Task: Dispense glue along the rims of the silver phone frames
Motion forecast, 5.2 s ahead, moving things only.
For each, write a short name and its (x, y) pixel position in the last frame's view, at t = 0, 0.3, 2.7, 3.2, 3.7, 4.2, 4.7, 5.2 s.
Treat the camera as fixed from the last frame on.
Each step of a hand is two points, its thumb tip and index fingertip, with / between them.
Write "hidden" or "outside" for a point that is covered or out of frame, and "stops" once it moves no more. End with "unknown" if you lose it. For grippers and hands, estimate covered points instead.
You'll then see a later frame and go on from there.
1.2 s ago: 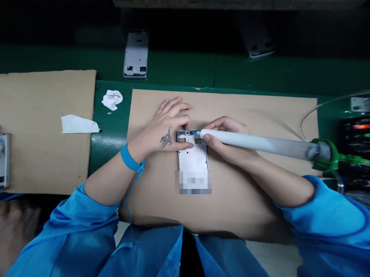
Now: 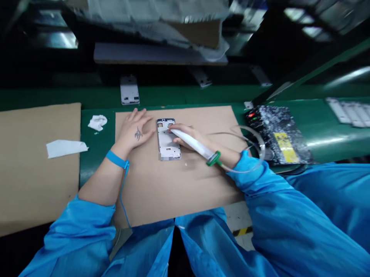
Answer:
white glue syringe with green cap and hose: (195, 145) (184, 108) hidden (204, 129) (209, 127) (197, 136) (185, 106) (197, 123)
silver phone frame: (168, 139) (169, 100) hidden (215, 89) stops
silver phone frame: (129, 90) (129, 90) (129, 90) (129, 90) (129, 90) (129, 90) (180, 89) (182, 116)
silver phone frame: hidden hidden (163, 148) (170, 154) (168, 146) (166, 142) (157, 146) (153, 145)
left hand: (154, 130)/(152, 119) (155, 136)/(150, 119) (167, 154)/(166, 146) (164, 149)/(163, 134) (165, 149)/(155, 136) (166, 146)/(158, 136) (160, 138)/(151, 127) (158, 136)/(148, 125)
right hand: (170, 141)/(166, 128) (172, 102)/(172, 91) unknown

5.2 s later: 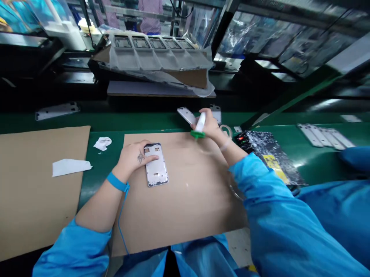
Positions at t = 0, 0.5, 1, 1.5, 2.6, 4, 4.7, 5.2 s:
white glue syringe with green cap and hose: (196, 144) (210, 164) (187, 158) (199, 150) (205, 153) (204, 152) stops
silver phone frame: (183, 139) (186, 167) (176, 170) (177, 175) stops
silver phone frame: (156, 164) (155, 165) (154, 183) stops
left hand: (159, 155)/(151, 145) (159, 159)/(152, 146) (164, 163)/(151, 152) (173, 168)/(162, 151) (177, 169)/(168, 157) stops

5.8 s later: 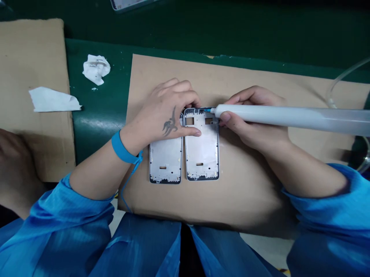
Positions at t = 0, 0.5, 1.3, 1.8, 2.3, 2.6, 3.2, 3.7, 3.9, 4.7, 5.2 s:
white glue syringe with green cap and hose: (295, 118) (295, 120) (297, 152) (269, 97) (318, 44) (314, 84) (335, 119) (317, 123) (307, 125) (290, 129) (282, 126)
silver phone frame: (202, 144) (202, 144) (202, 144) (238, 75) (319, 24) outside outside outside outside outside hidden
silver phone frame: (166, 148) (166, 148) (166, 148) (172, 133) (172, 130) (175, 128) (191, 138) (199, 145) stops
left hand: (204, 138)/(197, 112) (201, 138)/(196, 112) (196, 135)/(183, 99) (183, 116)/(178, 94) (173, 121)/(170, 95) (175, 111)/(169, 93) (191, 132)/(183, 96) (208, 137)/(189, 112) (209, 139)/(190, 115) (197, 139)/(191, 115) (198, 140)/(191, 114)
right hand: (215, 113)/(225, 109) (211, 115)/(221, 109) (223, 136)/(222, 109) (242, 77)/(262, 48) (312, 27)/(312, 28) (295, 60)/(338, 11) (233, 106)/(223, 99) (215, 127)/(222, 114) (210, 126)/(218, 114) (206, 124)/(213, 113) (205, 128)/(214, 115)

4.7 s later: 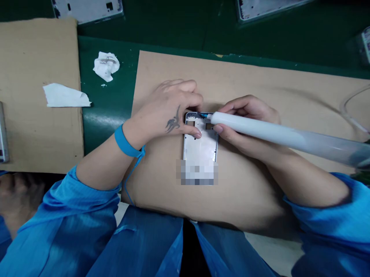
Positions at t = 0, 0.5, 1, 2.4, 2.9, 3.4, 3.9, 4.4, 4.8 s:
white glue syringe with green cap and hose: (295, 138) (287, 135) (284, 133) (279, 126) (279, 126) (281, 124) (283, 127) (291, 126) (321, 128)
left hand: (201, 140)/(196, 116) (201, 140)/(196, 115) (209, 142)/(198, 115) (213, 140)/(199, 116) (207, 142)/(199, 117) (207, 139)/(200, 118) (201, 139)/(198, 115) (206, 138)/(199, 118) (201, 132)/(189, 113)
right hand: (210, 127)/(218, 116) (208, 131)/(219, 117) (209, 134)/(219, 119) (214, 126)/(227, 119) (213, 124)/(227, 118) (217, 123)/(226, 115) (215, 125)/(223, 114) (217, 121)/(226, 115) (263, 110)/(263, 92)

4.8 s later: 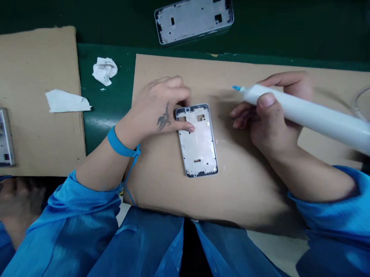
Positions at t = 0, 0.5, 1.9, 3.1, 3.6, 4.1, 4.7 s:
white glue syringe with green cap and hose: (315, 118) hidden hidden (246, 113) (248, 118) (241, 127) (232, 137)
silver phone frame: (197, 141) (192, 117) hidden hidden hidden hidden hidden
silver phone frame: (194, 19) (194, 19) (194, 19) outside outside (190, 121) (160, 152)
silver phone frame: hidden hidden hidden (283, 74) (282, 83) (242, 114) (210, 139)
brown cardboard work mat: (242, 141) (242, 141) (242, 141) (245, 167) (245, 174) (234, 158) (217, 134)
left hand: (199, 129)/(187, 112) (188, 106)/(162, 93) (173, 96)/(168, 80) (245, 38)/outside (228, 34)/outside (201, 97)/(187, 39) (211, 129)/(207, 95)

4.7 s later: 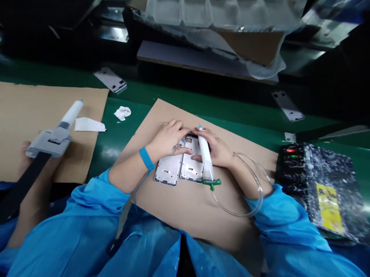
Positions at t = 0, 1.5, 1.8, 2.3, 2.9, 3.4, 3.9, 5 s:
white glue syringe with green cap and hose: (206, 158) (236, 148) (232, 150) (231, 151) (231, 150) (231, 149) (231, 149) (227, 148)
left hand: (193, 152)/(190, 132) (190, 158)/(183, 141) stops
right hand: (191, 158)/(191, 132) (194, 143)/(199, 141) (191, 144)/(196, 142) (191, 145)/(195, 142) (190, 146)/(196, 143) (188, 148)/(196, 144) (189, 147)/(197, 144) (191, 144)/(198, 145)

